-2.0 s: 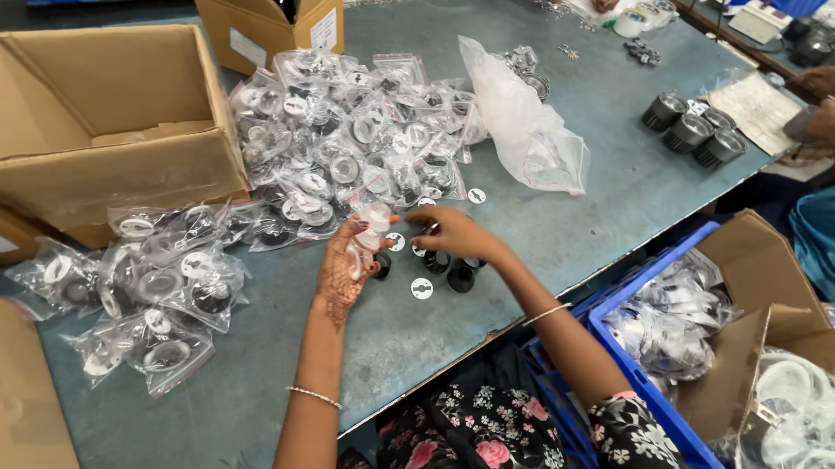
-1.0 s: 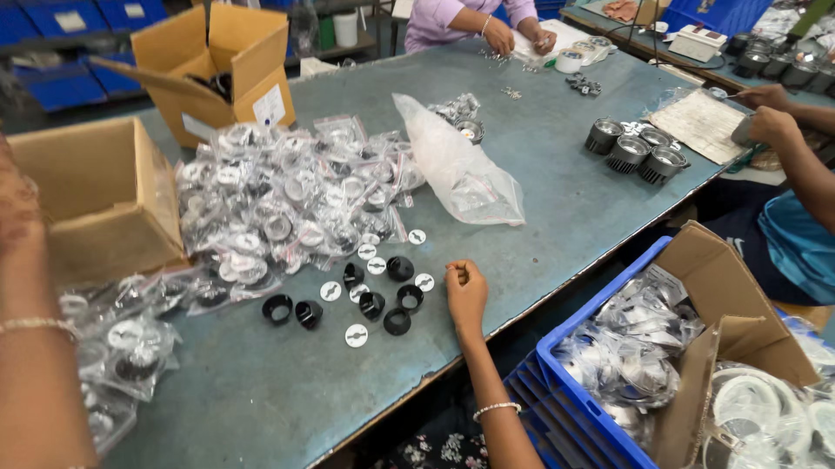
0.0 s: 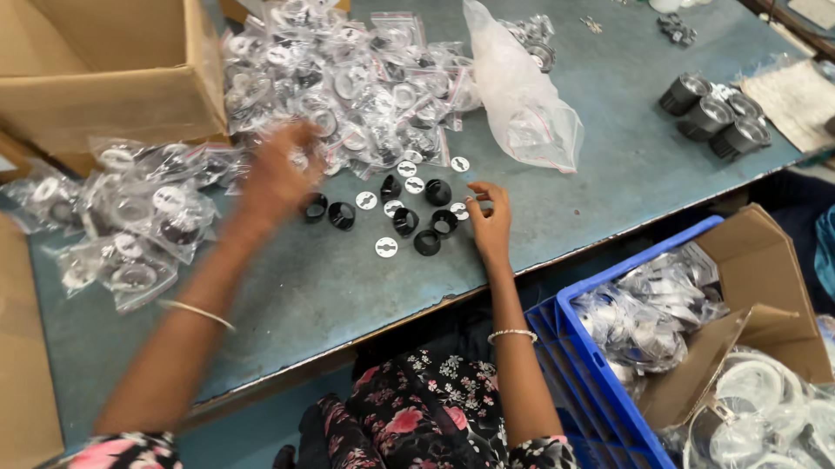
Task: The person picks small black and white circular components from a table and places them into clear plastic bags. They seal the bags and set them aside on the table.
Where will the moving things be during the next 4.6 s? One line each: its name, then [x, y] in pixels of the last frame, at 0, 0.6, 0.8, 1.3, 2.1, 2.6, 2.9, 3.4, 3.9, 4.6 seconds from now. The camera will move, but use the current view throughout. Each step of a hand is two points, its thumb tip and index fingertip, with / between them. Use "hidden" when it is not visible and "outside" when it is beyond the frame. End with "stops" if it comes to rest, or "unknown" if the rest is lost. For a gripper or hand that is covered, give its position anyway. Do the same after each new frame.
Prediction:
black plastic ring: [342, 215] [342, 209] [302, 191] [309, 203] [309, 192] hidden hidden hidden hidden hidden
black plastic ring: [406, 221] [406, 221] [406, 221] [406, 221] [406, 204] hidden hidden hidden hidden hidden
black plastic ring: [437, 193] [440, 179] [462, 164] [405, 173] [419, 187] [513, 226] [509, 233] [364, 157] [323, 170] [164, 53]
left hand: [320, 155]/[315, 130] [342, 190]/[343, 172] [284, 157]/[292, 151] [324, 208]/[310, 195] [334, 193]/[326, 193] [431, 228]/[448, 222] [442, 222]/[447, 219] [306, 180]/[313, 175] [259, 174]/[270, 166] [70, 91]/[90, 38]
right hand: [467, 199]/[470, 189] [426, 189]/[435, 168] [458, 172]/[457, 159] [396, 186]/[406, 171] [410, 202]/[414, 177] [508, 226]/[513, 216] [506, 233]/[510, 225] [349, 169]/[344, 148] [317, 189]/[293, 160] [390, 213]/[383, 219]

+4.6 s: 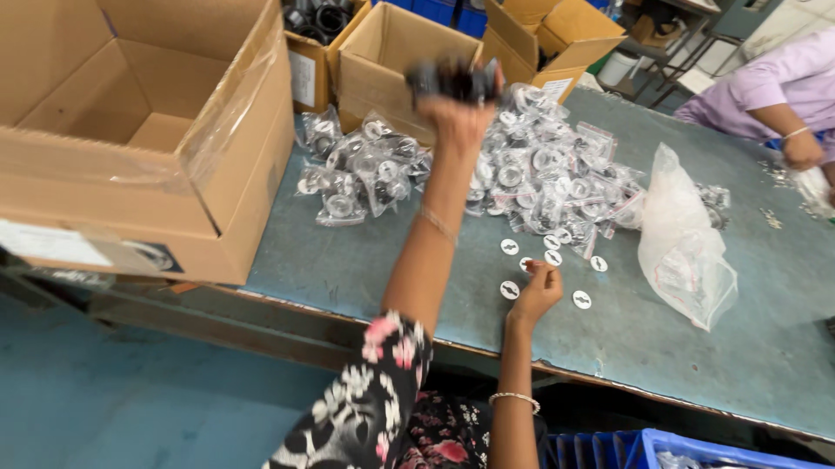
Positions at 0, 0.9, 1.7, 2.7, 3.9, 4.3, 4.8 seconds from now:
white slotted disc: [510, 289] [510, 289] [510, 289] [510, 289] [507, 282] [500, 278] [499, 245]
white slotted disc: [599, 263] [599, 263] [594, 267] [556, 243] [542, 264] [533, 255] [505, 233]
white slotted disc: [582, 300] [582, 300] hidden [553, 266] [557, 272] [546, 261] [527, 235]
left hand: [422, 78]/[456, 59] [503, 166]/[483, 152] [517, 266]/[520, 235] [523, 282]/[517, 261] [510, 299]/[509, 278] [505, 291]/[501, 272] [497, 217]/[518, 227]
right hand: [540, 263]/[532, 264] [516, 258]/[513, 257] [592, 262]/[591, 255] [551, 247]/[556, 238] [543, 278]/[555, 273] [532, 271]/[538, 255] [525, 242]/[521, 230]

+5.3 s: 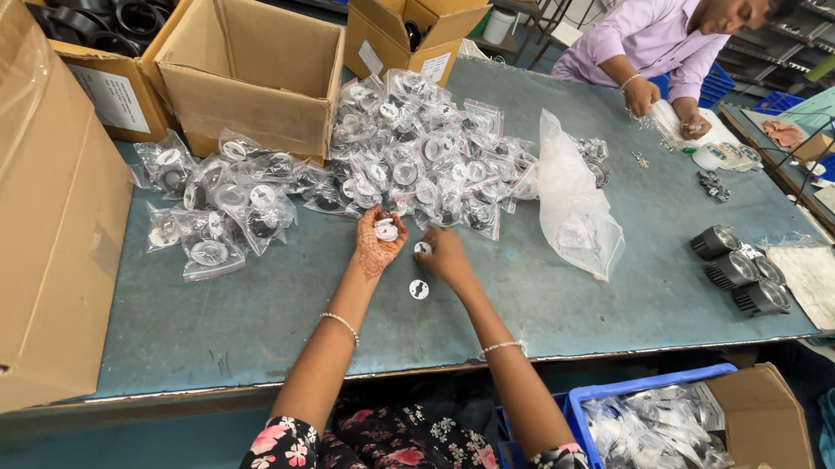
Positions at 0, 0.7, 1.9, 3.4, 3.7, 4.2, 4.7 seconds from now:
white slotted disc: [386, 231] [387, 230] [652, 283] hidden hidden hidden hidden
clear zip bag: hidden hidden hidden [489, 232] [503, 236] [428, 317] [418, 297]
left hand: [377, 204]/[384, 212] [377, 209]/[387, 209] [582, 273]/[586, 271] [581, 356]/[581, 347] [529, 334]/[531, 329] [435, 297]/[437, 281] [419, 299]/[412, 301]
right hand: [419, 254]/[428, 239] [407, 292]/[410, 272] [676, 288]/[673, 274] [535, 243]/[532, 239] [509, 250]/[512, 252] [443, 300]/[444, 294] [428, 296]/[421, 297]

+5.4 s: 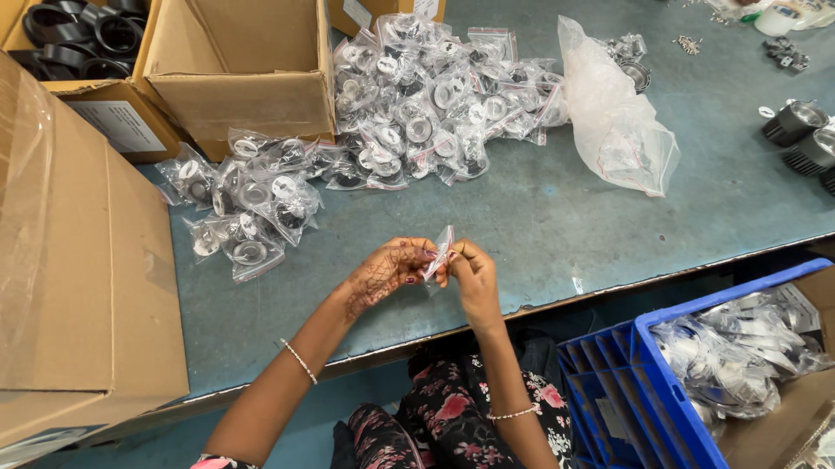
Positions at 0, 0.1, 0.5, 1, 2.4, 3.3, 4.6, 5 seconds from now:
clear zip bag: [440, 257] [438, 258] [424, 242] [474, 223] [481, 168] [503, 201] [563, 208] [507, 215]
small packet of screws: hidden hidden hidden hidden [492, 194] [505, 223] [556, 205] [499, 229]
left hand: [429, 253]/[434, 262] [425, 250]/[431, 256] [414, 230]/[404, 220] [437, 222]/[431, 203] [452, 218]/[439, 193] [448, 216]/[440, 195] [442, 214]/[436, 199] [459, 219]/[467, 213]
right hand: [451, 253]/[443, 264] [451, 254]/[443, 265] [443, 257]/[441, 268] [512, 224]/[497, 223] [527, 159]/[525, 159] [545, 190]/[545, 191] [573, 210]/[578, 204] [516, 215]/[513, 216]

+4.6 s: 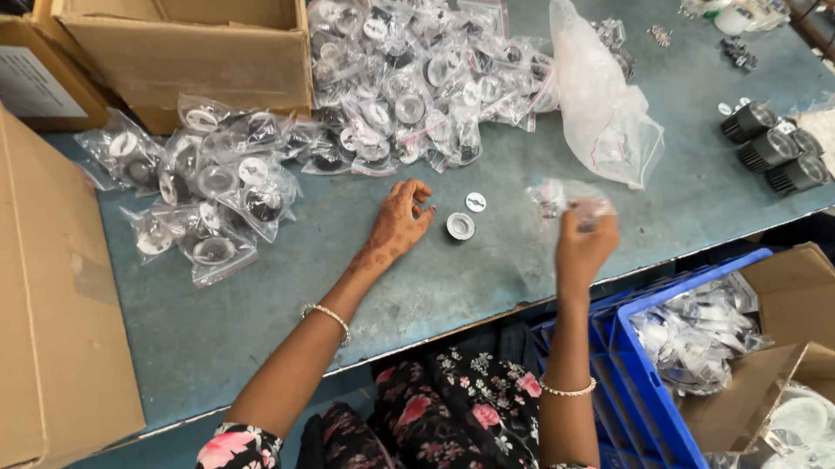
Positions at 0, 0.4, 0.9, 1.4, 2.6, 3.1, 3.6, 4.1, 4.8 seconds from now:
clear zip bag: [571, 208] [517, 217] [547, 201] [345, 183] [380, 253] [391, 273] [372, 262] [380, 258] [436, 229]
small packet of screws: [548, 199] [493, 225] [420, 192] stops
clear zip bag: hidden hidden hidden hidden [440, 259] [447, 285] [413, 266] [427, 269] [466, 266]
black ring with silver reflector: hidden hidden hidden hidden [412, 263] [411, 281] hidden hidden [415, 261]
left hand: [433, 210]/[427, 194] [456, 217]/[463, 210] [422, 192]/[403, 173] [336, 174]/[354, 165] [410, 264]/[393, 241] [406, 284]/[406, 272] [395, 277]/[388, 276] [387, 238]/[387, 251] [451, 250]/[443, 234]
right hand: [572, 207]/[577, 202] [518, 214]/[515, 215] [542, 209]/[548, 202] [256, 229]/[258, 171] [469, 249]/[465, 239] [456, 271]/[456, 259] [439, 269]/[425, 275] [462, 268]/[453, 282] [500, 279]/[493, 283]

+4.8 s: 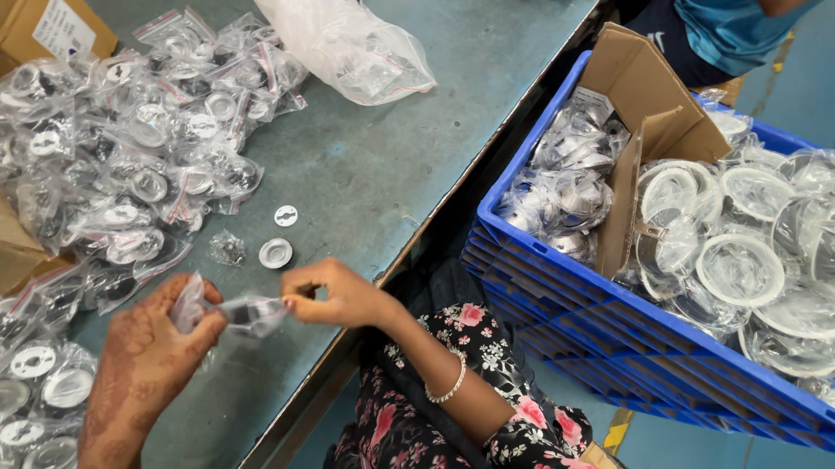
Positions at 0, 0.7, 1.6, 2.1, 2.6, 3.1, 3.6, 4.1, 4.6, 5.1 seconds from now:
clear zip bag: [190, 306] [213, 253] [179, 232] [188, 236] [178, 255] [175, 254] [241, 264] [272, 273] [294, 276] [293, 278]
clear zip bag: [250, 314] [310, 187] [263, 172] [268, 153] [187, 252] [188, 258] [251, 270] [281, 282] [300, 288] [300, 289]
black ring with silver reflector: [258, 314] [334, 181] [296, 184] stops
clear zip bag of components: hidden hidden [225, 174] [225, 174] [225, 174] [240, 148] [294, 219] [317, 241] [308, 269] [311, 266]
left hand: [221, 313]/[210, 301] [230, 225]/[230, 214] [200, 233]/[200, 227] [206, 232]/[208, 228] [164, 232]/[183, 215] [191, 229]/[185, 228] [266, 246]/[256, 235] [297, 259]/[301, 253] [317, 276]/[319, 273] [313, 273]/[316, 274]
right hand: [291, 301]/[296, 305] [353, 181]/[341, 186] [263, 145]/[266, 140] [274, 117]/[279, 113] [190, 241]/[188, 236] [232, 158]/[246, 125] [295, 218]/[305, 201] [336, 229]/[356, 219] [307, 259]/[317, 275] [312, 261]/[321, 280]

